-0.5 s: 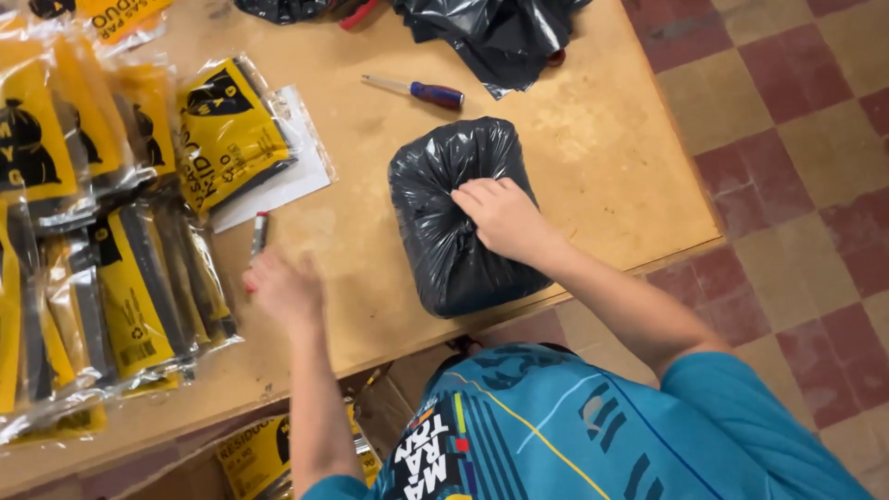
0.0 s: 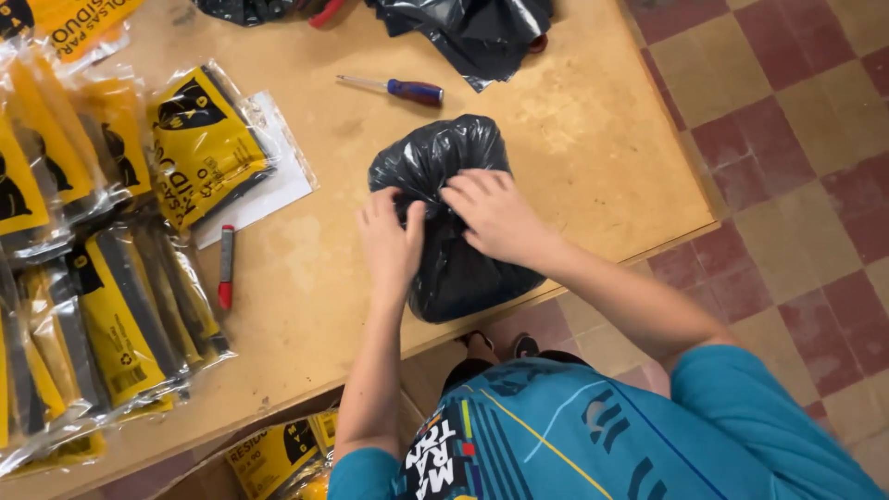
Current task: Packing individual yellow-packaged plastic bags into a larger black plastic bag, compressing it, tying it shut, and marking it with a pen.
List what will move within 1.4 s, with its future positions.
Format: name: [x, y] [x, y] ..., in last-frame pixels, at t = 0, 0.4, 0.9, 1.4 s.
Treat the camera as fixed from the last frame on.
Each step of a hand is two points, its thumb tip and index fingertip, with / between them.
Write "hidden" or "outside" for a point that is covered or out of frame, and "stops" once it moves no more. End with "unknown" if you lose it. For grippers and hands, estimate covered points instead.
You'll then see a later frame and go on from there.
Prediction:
filled black plastic bag: [454, 218] [464, 222] [581, 257] [845, 256]
left hand: [419, 207]/[396, 195] [398, 215]/[406, 234] [531, 239]/[517, 246] [765, 251]/[737, 240]
right hand: [466, 237]/[450, 199] [464, 234]/[446, 211] [581, 267]/[572, 259] [847, 268]/[820, 238]

